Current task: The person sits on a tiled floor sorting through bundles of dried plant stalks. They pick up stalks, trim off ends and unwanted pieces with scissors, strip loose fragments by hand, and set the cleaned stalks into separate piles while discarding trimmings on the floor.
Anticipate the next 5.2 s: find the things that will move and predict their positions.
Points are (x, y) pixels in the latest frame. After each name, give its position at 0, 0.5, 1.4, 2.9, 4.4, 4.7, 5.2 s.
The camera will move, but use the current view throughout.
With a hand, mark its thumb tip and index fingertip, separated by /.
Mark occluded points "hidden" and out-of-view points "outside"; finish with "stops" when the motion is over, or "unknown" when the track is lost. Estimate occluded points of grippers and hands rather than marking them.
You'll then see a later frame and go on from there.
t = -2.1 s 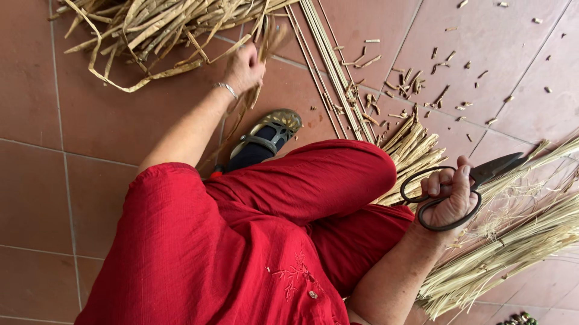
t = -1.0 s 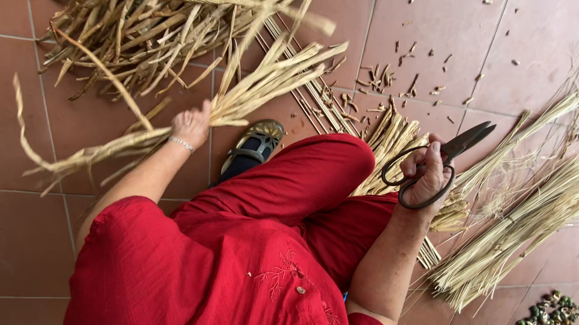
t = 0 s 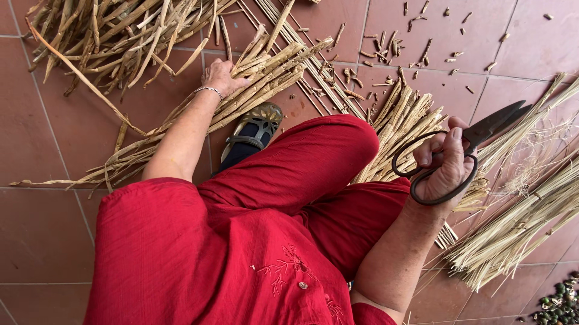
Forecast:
black metal scissors: (457, 148) (455, 147) (455, 151) (437, 211) (381, 197) (376, 185) (403, 182)
bunch of long dried stalks: (217, 104) (220, 100) (227, 100) (315, 154) (269, 145) (267, 141) (269, 132)
left hand: (262, 79)/(241, 59) (253, 75)/(240, 59) (287, 107)/(272, 38) (314, 170)/(343, 136) (300, 134)/(307, 130) (298, 133)/(301, 126) (308, 135)/(311, 120)
right hand: (458, 133)/(455, 122) (456, 133)/(451, 121) (455, 137)/(451, 125) (424, 196)/(429, 191) (380, 186)/(412, 168) (376, 181)/(378, 163) (411, 184)/(395, 159)

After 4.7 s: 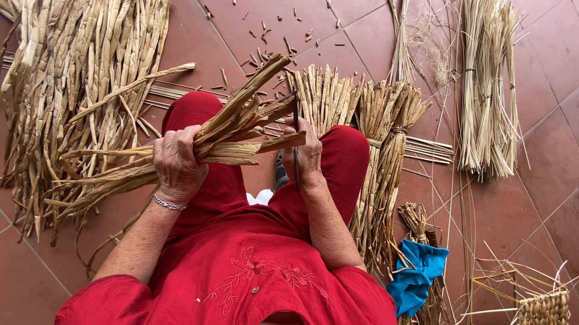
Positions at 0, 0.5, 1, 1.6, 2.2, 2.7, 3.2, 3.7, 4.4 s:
black metal scissors: (296, 135) (314, 120) (333, 119) (298, 134) (295, 134) (293, 137) (290, 142) (289, 143) (288, 138)
bunch of long dried stalks: (185, 153) (183, 148) (180, 154) (174, 155) (174, 151) (174, 151) stops
left hand: (207, 137)/(196, 126) (216, 135)/(201, 119) (211, 137)/(213, 113) (207, 134)/(219, 110) stops
right hand: (286, 130)/(288, 123) (314, 114)/(298, 112) (317, 120)/(321, 102) (280, 140)/(296, 116) (277, 142)/(292, 118) (281, 142)/(287, 134) (277, 151)/(286, 130) (279, 152)/(284, 137) (287, 142)/(280, 146)

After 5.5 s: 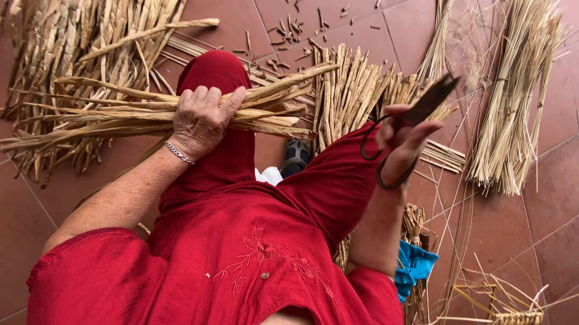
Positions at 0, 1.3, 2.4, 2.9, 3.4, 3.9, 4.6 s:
black metal scissors: (409, 122) (304, 131) (353, 106) (353, 82) (336, 93) (378, 59) (366, 88)
bunch of long dried stalks: (190, 113) (195, 115) (208, 106) (233, 121) (239, 113) (239, 116) (234, 131)
left hand: (230, 104)/(244, 87) (240, 113)/(263, 95) (236, 117)/(240, 80) (254, 125)/(255, 127) (259, 129)/(270, 113) (255, 143)/(277, 109) (232, 152)/(244, 145)
right hand: (432, 129)/(384, 113) (289, 135)/(306, 116) (348, 95)/(335, 90) (352, 69)/(334, 66) (319, 85)/(313, 81) (357, 52)/(366, 21) (352, 97)/(351, 61)

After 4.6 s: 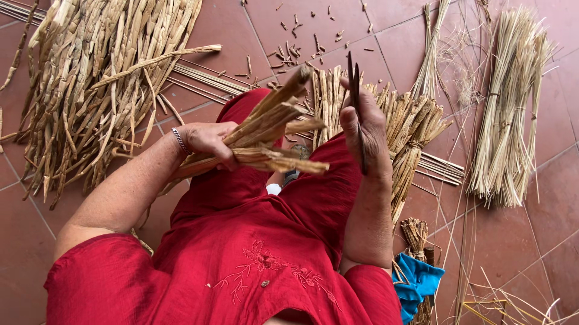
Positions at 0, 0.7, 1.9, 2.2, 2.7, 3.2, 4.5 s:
black metal scissors: (356, 104) (323, 143) (342, 123) (281, 170) (272, 197) stops
bunch of long dried stalks: (235, 147) (232, 175) (217, 142) (201, 109) (241, 87) (278, 100) (278, 115)
left hand: (233, 166)/(244, 160) (214, 199)/(245, 192) (219, 164)/(245, 146) (216, 133)/(225, 121) (269, 108)/(283, 75) (304, 114)/(318, 75) (286, 136)/(298, 100)
right hand: (343, 112)/(342, 80) (312, 146)/(307, 107) (336, 111)/(320, 106) (276, 182)/(283, 157) (284, 173)/(291, 142) (318, 110)/(324, 87) (348, 105)/(349, 94)

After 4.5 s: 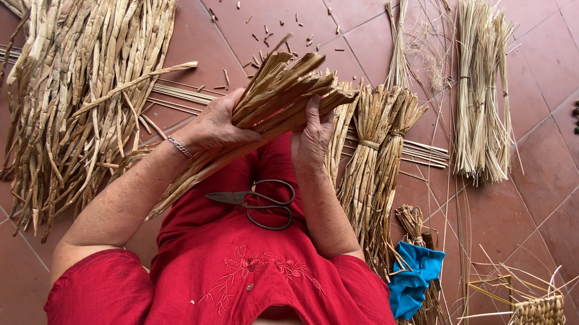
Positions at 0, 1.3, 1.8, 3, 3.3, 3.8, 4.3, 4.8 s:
bunch of long dried stalks: (249, 117) (246, 114) (243, 117) (215, 119) (231, 119) (239, 120) (250, 123) (251, 127)
left hand: (259, 136)/(265, 100) (262, 111)/(269, 93) (246, 126)/(256, 103) (210, 108)/(214, 101) (241, 108)/(248, 88) (232, 91)/(246, 92) (250, 106)/(258, 105) (249, 110)/(253, 103)
right hand: (315, 99)/(316, 89) (287, 98)/(286, 88) (301, 95)/(291, 80) (299, 97)/(286, 95) (270, 101)/(273, 86) (279, 98)/(276, 91) (285, 100)/(282, 91) (283, 99)/(274, 90)

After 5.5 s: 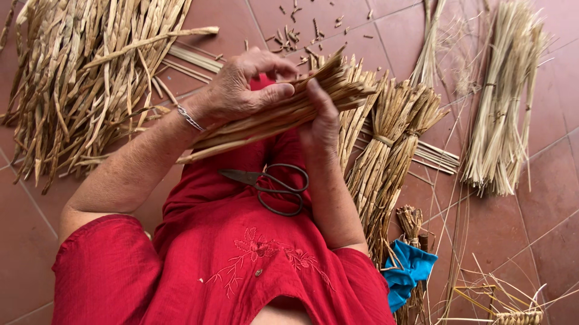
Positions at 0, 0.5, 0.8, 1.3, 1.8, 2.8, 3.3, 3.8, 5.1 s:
black metal scissors: (267, 184) (267, 184) (267, 184) (267, 184) (267, 184) (267, 184) (267, 184) (262, 171) (303, 119)
bunch of long dried stalks: (271, 113) (275, 102) (248, 89) (273, 93) (276, 86) (235, 16) outside hidden (230, 77)
left hand: (288, 95)/(294, 66) (255, 111)/(267, 65) (273, 85)/(280, 69) (303, 93)/(308, 83) (292, 82)/(292, 75) outside outside unknown
right hand: (317, 82)/(311, 71) (383, 73)/(372, 71) (415, 80)/(400, 84) (436, 109)/(423, 106) (458, 112)/(441, 111) (446, 120)/(425, 112) (310, 96)/(290, 83) (266, 185)/(264, 162) (295, 110)/(285, 105)

